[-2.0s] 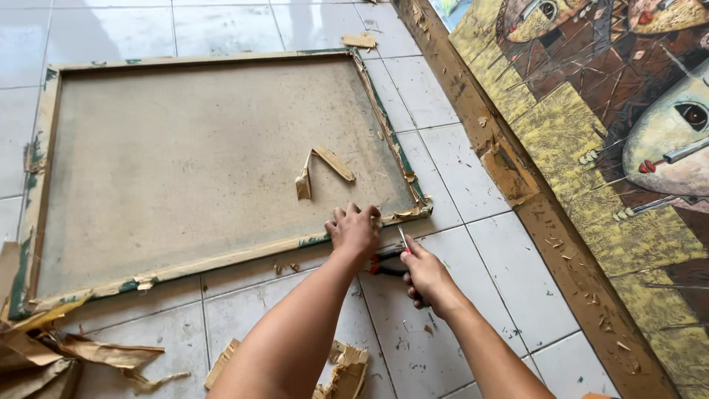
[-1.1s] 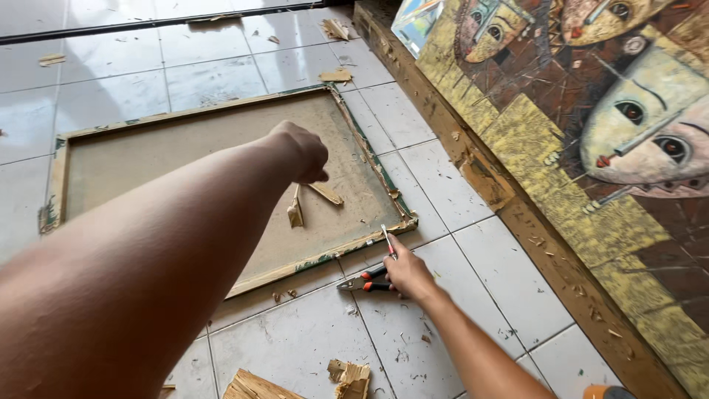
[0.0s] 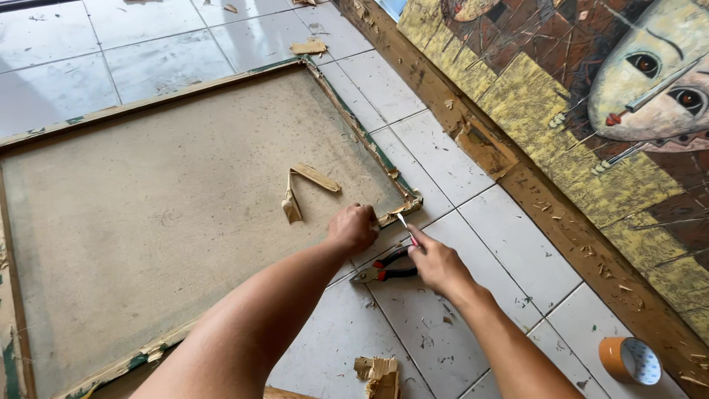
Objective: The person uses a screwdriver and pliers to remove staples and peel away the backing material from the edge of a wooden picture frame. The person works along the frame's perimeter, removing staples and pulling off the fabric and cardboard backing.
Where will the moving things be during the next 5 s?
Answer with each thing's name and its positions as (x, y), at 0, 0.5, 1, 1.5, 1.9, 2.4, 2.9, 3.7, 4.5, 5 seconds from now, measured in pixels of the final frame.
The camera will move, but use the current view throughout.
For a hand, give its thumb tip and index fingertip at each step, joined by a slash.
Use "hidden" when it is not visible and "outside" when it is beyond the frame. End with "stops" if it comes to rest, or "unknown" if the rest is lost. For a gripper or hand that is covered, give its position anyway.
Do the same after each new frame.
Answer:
screwdriver with red collar: (415, 242) (413, 243) (390, 233) (388, 237) (378, 238) (430, 229) (426, 242) (386, 226) stops
left hand: (375, 236)/(373, 224) (373, 233)/(369, 227) (372, 227)/(370, 225) (372, 232)/(367, 224) (355, 235)/(352, 232) (365, 233)/(361, 207) (368, 234)/(364, 219) stops
right hand: (413, 253)/(407, 230) (407, 246)/(404, 231) (390, 252)/(390, 233) (396, 247)/(394, 229) (374, 234)/(379, 230) (413, 247)/(414, 233) (401, 252)/(402, 235) (393, 241)/(392, 224) (376, 234)/(377, 224) (389, 236)/(388, 222)

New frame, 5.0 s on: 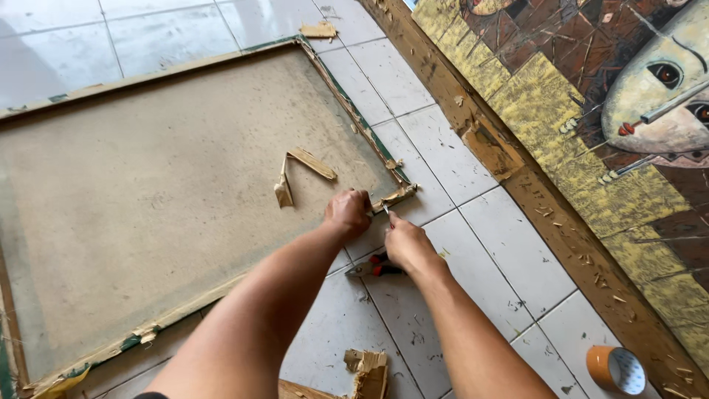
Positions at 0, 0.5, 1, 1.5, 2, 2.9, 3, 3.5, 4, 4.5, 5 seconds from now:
screwdriver with red collar: (392, 225) (385, 230) (441, 226) (456, 258) stops
black and orange pliers: (378, 266) (378, 266) (378, 266) (395, 269) (414, 215) (406, 237) (403, 239) (390, 269) stops
left hand: (369, 222)/(367, 212) (367, 222)/(365, 212) (365, 221)/(362, 209) (367, 223)/(365, 210) (351, 227)/(367, 215) (353, 230)/(368, 216) (355, 228)/(369, 214) (358, 220)/(360, 213) (357, 220)/(358, 210) (360, 229)/(360, 221) (359, 232)/(356, 223)
right hand: (391, 230)/(391, 215) (378, 230)/(384, 216) (432, 222)/(428, 231) (391, 274)/(394, 286) (416, 234)/(425, 233) (406, 220)/(411, 239) (407, 219)/(406, 247) (399, 211)/(390, 201) (374, 215)/(369, 206) (393, 206)/(380, 210) (382, 224)/(380, 217)

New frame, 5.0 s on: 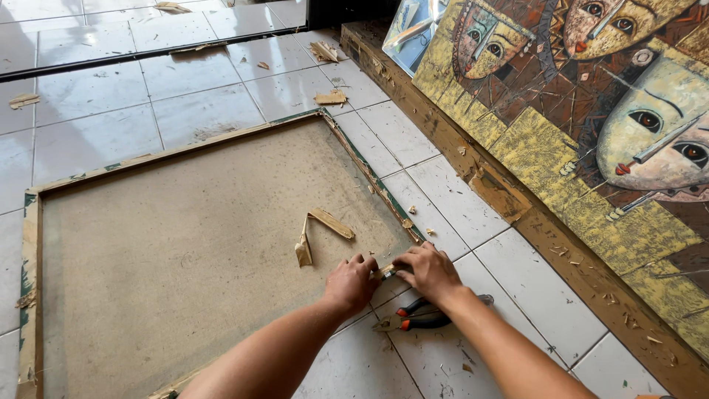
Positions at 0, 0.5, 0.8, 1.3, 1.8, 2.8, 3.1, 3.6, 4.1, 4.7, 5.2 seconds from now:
left hand: (377, 281)/(374, 272) (377, 279)/(373, 273) (378, 277)/(373, 271) (380, 272)/(375, 268) (381, 265)/(374, 260) (375, 267)/(371, 265) (360, 255)/(361, 257) (373, 296)/(382, 271) (385, 279)/(384, 274) (382, 271)/(389, 267) (387, 263)/(388, 264)
right hand: (399, 272)/(396, 265) (397, 275)/(395, 269) (388, 270)/(387, 265) (395, 267)/(393, 256) (389, 267)/(387, 257) (385, 271)/(386, 258) (385, 264)/(384, 259) (426, 342)/(423, 314) (423, 344)/(429, 336) (419, 281)/(398, 260) (419, 277)/(397, 262)

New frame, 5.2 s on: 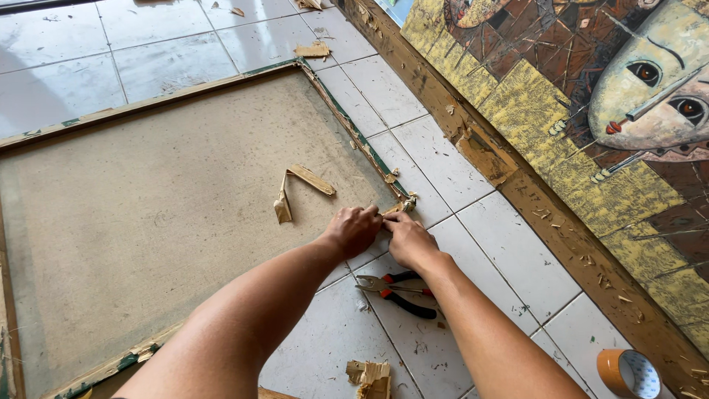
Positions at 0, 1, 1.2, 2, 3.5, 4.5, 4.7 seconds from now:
screwdriver with red collar: (424, 293) (419, 306) (437, 303) (352, 262) (328, 249) (348, 265) (342, 257)
left hand: (368, 226)/(369, 227) (343, 246)/(339, 234) (350, 243)/(343, 235) (358, 232)/(356, 229) (357, 238)/(360, 231) (356, 236)/(355, 227) (355, 236)/(355, 226)
right hand: (399, 239)/(379, 225) (438, 288)/(422, 273) (450, 297)/(439, 278) (388, 250)/(389, 236) (370, 242)/(378, 238) (370, 247)/(368, 244) (378, 236)/(371, 236)

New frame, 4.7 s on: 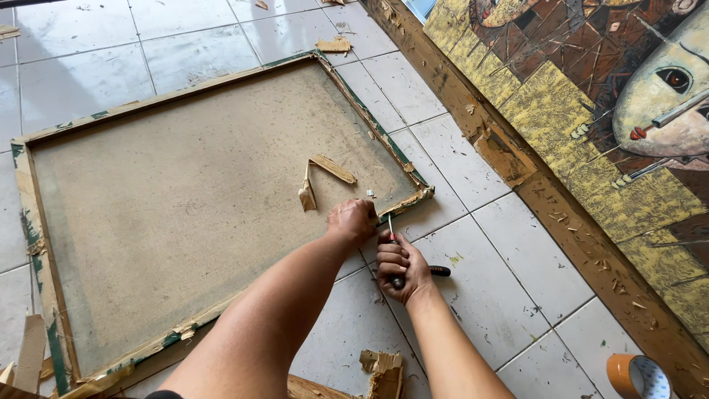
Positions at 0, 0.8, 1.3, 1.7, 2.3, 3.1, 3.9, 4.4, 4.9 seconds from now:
screwdriver with red collar: (393, 242) (376, 212) (358, 232) (356, 234) (355, 237) (331, 250) (345, 215) (338, 248) (321, 266)
black and orange pliers: (424, 276) (407, 280) (421, 226) (415, 226) (407, 245) (411, 230) (394, 254) (407, 292) (407, 292)
wooden picture frame with canvas: (218, 196) (221, 203) (227, 200) (227, 197) (227, 201) (224, 198) (215, 202) (226, 199) (234, 196)
left hand: (374, 229)/(373, 219) (374, 230)/(376, 230) (358, 245)/(365, 239) (357, 244)/(365, 235) (356, 243)/(367, 229) (357, 243)/(365, 228) (344, 230)/(343, 229) (330, 263)/(338, 253) (329, 274)/(339, 246)
right hand: (396, 230)/(391, 229) (411, 306)/(414, 296) (418, 241)/(427, 239) (413, 241)/(426, 240) (406, 230)/(415, 252) (408, 238)/(421, 250) (390, 260)/(402, 275) (399, 223)/(396, 220) (387, 213)/(385, 209)

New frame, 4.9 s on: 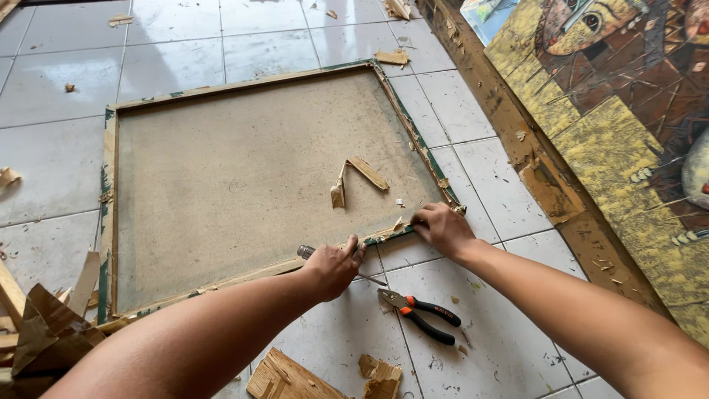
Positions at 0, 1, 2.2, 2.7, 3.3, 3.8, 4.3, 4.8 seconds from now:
screwdriver with red collar: (338, 266) (347, 257) (409, 236) (441, 243) (430, 235) (431, 235) (431, 229) (424, 221)
wooden picture frame with canvas: (271, 185) (276, 184) (286, 182) (268, 180) (264, 180) (262, 180) (264, 165) (268, 148)
left hand: (344, 275)/(359, 250) (355, 267)/(374, 249) (417, 205)/(415, 213) (396, 247)/(391, 223) (393, 229)/(396, 230) (392, 231)/(395, 230) (395, 234)/(391, 221) (398, 238)/(392, 225)
right hand: (413, 228)/(412, 224) (402, 227)/(403, 225) (413, 203)/(406, 219) (440, 257)/(442, 241) (428, 243)/(426, 228) (436, 238)/(432, 234) (433, 230)/(431, 223) (422, 226)/(420, 220)

